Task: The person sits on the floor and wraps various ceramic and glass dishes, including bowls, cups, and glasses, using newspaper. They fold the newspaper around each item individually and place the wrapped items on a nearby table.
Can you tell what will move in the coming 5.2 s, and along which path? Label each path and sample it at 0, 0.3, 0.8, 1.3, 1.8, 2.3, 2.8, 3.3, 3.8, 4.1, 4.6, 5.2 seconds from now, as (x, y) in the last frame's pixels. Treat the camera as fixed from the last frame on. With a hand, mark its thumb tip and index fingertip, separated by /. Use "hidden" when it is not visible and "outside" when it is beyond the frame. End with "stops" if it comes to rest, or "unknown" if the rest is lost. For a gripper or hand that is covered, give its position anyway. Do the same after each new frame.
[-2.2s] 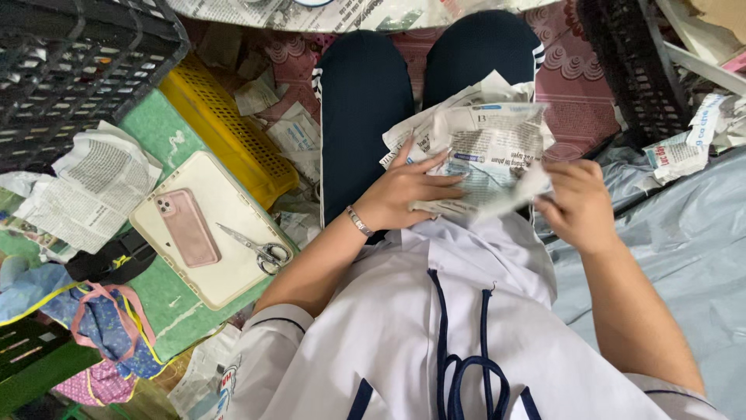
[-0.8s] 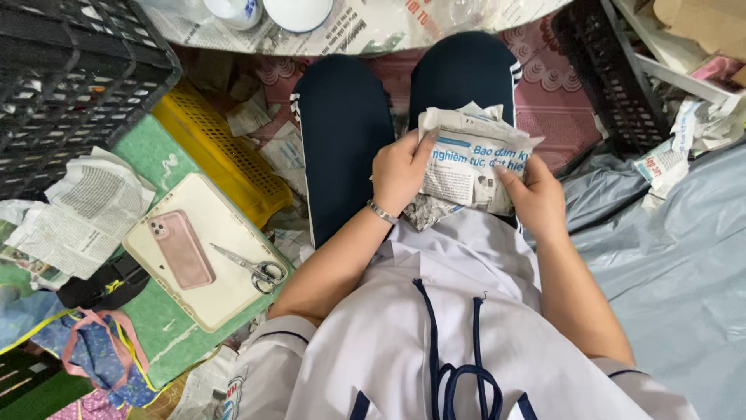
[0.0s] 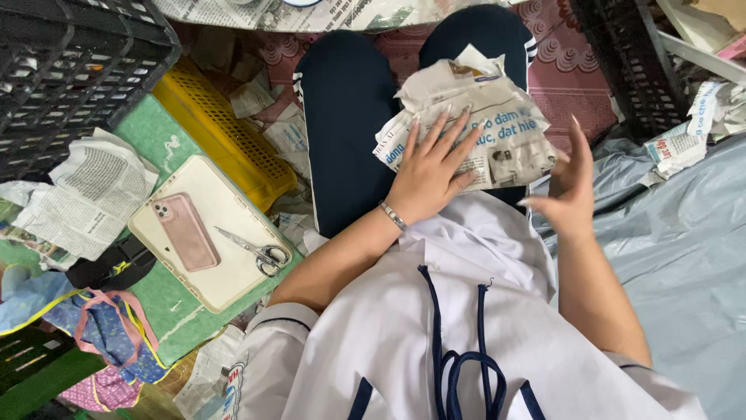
small newspaper piece with blue headline: (484, 140) (490, 144) (488, 147) (496, 138) (502, 123) (487, 124) (496, 120) (493, 128) (478, 116) (484, 122) (493, 142) (488, 151)
larger newspaper sheet with black headline: (434, 134) (444, 125) (442, 118) (442, 129) (439, 139) (424, 148) (433, 149) (434, 169) (408, 125) (472, 103) stops
left hand: (480, 176)/(484, 129) (487, 185)/(493, 134) (487, 180)/(509, 132) (473, 142)/(483, 90) (475, 115)/(487, 61) (468, 117)/(464, 55) (425, 146)/(432, 76) (446, 117)/(461, 89) (472, 173)/(485, 137) (463, 197)/(482, 138) (450, 197)/(479, 164) (434, 194)/(458, 181)
right hand: (522, 193)/(573, 127) (527, 176)/(565, 135) (524, 173)/(539, 142) (543, 158)/(544, 144) (526, 165)/(545, 136) (476, 201)/(473, 149) (517, 182)/(512, 148) (491, 191)/(468, 169) (459, 202)/(466, 167) (479, 204)/(480, 162) (512, 200)/(499, 185) (537, 182)/(521, 170)

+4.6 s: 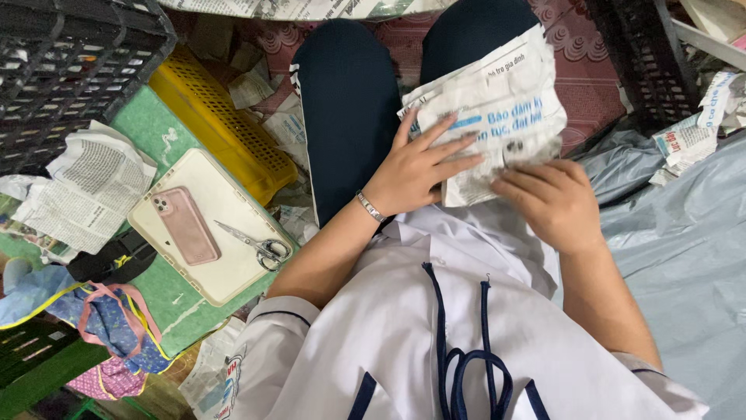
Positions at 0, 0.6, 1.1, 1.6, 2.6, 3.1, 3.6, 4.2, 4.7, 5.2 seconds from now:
small newspaper piece with blue headline: (495, 138) (490, 147) (483, 145) (487, 126) (486, 126) (489, 129) (496, 115) (479, 128) (485, 144) (484, 115)
larger newspaper sheet with black headline: (472, 87) (472, 87) (472, 87) (472, 87) (472, 87) (472, 87) (460, 129) (470, 99) stops
left hand: (451, 193)/(480, 160) (434, 189)/(459, 176) (443, 137)/(432, 148) (494, 157)/(509, 114) (466, 157)/(475, 93) (471, 156)/(470, 93) (467, 173)/(448, 105) (462, 140)/(442, 76) (456, 158)/(459, 104) (467, 137)/(470, 141)
right hand: (513, 197)/(500, 181) (540, 179)/(523, 166) (523, 147)/(527, 145) (523, 136)/(533, 149) (478, 175)/(514, 95) (492, 171)/(508, 103) (525, 143)/(525, 113) (510, 144)/(514, 117) (501, 179)/(486, 155) (500, 124)/(527, 113)

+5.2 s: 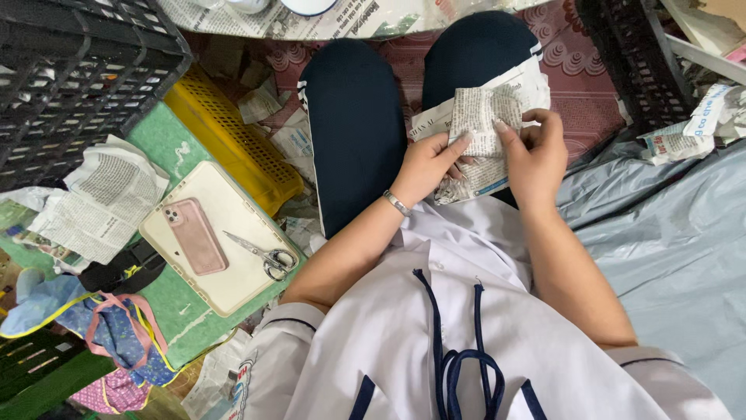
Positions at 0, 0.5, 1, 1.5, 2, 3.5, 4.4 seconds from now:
small newspaper piece with blue headline: (485, 121) (484, 131) (481, 135) (465, 128) outside outside hidden
larger newspaper sheet with black headline: (480, 157) (480, 157) (480, 157) (480, 157) (482, 137) (479, 139) (468, 120)
left hand: (468, 143)/(471, 147) (467, 160)/(459, 156) (454, 146)/(448, 130) (454, 141)/(449, 126) (462, 130)/(425, 79) (444, 112)/(438, 119) (425, 109)/(423, 116)
right hand: (501, 130)/(527, 119) (511, 142)/(511, 139) (514, 138)/(512, 139) (503, 131)/(507, 119) outside outside (504, 133)/(531, 90)

